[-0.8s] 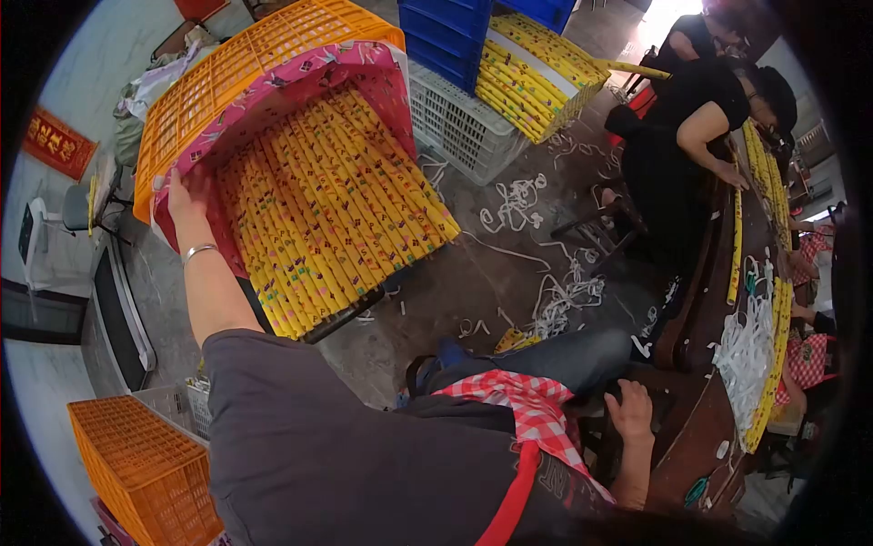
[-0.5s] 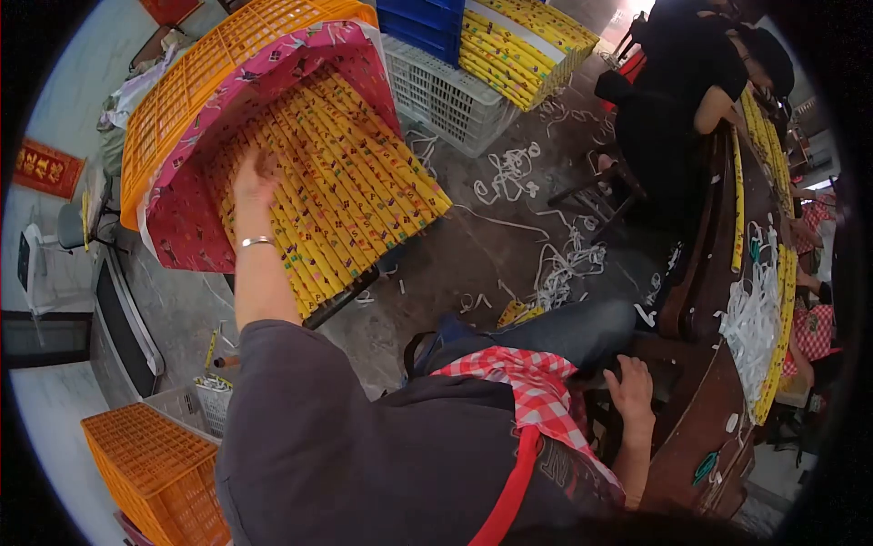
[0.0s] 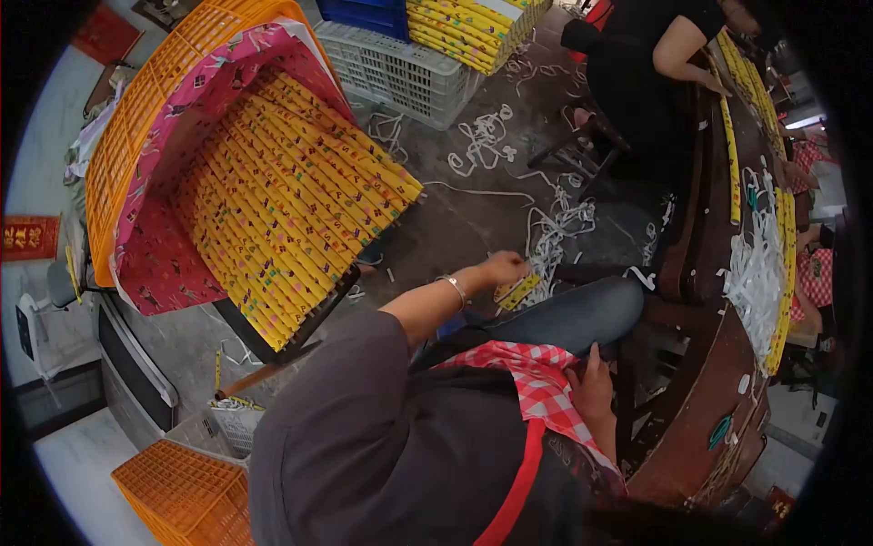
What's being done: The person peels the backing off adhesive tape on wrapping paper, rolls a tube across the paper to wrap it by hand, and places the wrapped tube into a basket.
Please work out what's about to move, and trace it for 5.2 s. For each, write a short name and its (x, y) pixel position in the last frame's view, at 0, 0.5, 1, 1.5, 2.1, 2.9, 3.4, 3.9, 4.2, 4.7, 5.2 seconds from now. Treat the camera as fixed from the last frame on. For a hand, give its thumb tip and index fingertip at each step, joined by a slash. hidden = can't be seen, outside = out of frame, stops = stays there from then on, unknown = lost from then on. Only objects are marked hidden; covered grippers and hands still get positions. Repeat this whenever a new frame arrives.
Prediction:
left hand: (528, 268)/(519, 268) (415, 177)/(383, 190) (383, 185)/(373, 197) (400, 185)/(386, 195) (403, 167)/(368, 172) (387, 157)/(359, 141) (368, 158)/(341, 158) (372, 151)/(361, 150) (526, 314)/(533, 292) (594, 358)/(624, 344) (597, 379)/(626, 372)
right hand: (568, 373)/(595, 344) (573, 382)/(585, 361) (571, 386)/(582, 368) (569, 386)/(580, 370) (570, 392)/(579, 378) (574, 397)/(577, 381) (574, 392)/(577, 381) (567, 413)/(580, 397) (576, 438)/(593, 432) (600, 515)/(613, 516) outside

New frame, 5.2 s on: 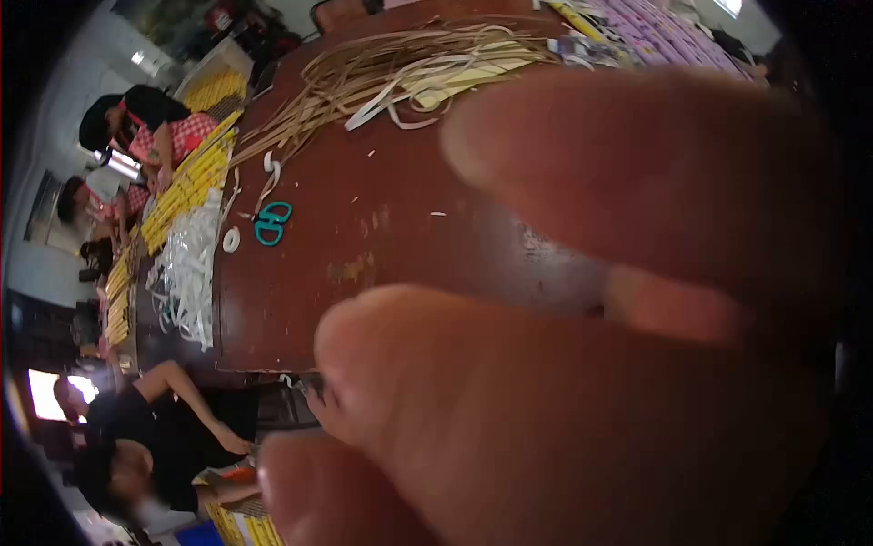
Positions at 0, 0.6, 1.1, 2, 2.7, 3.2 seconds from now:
left hand: (355, 397)/(329, 381) (346, 403)/(321, 393) (344, 408)/(316, 399) (317, 415)/(304, 417) stops
right hand: outside (683, 388)/(678, 408) (289, 379)/(269, 364) (221, 370)/(219, 367) (209, 362)/(207, 361) (210, 359)/(210, 354)

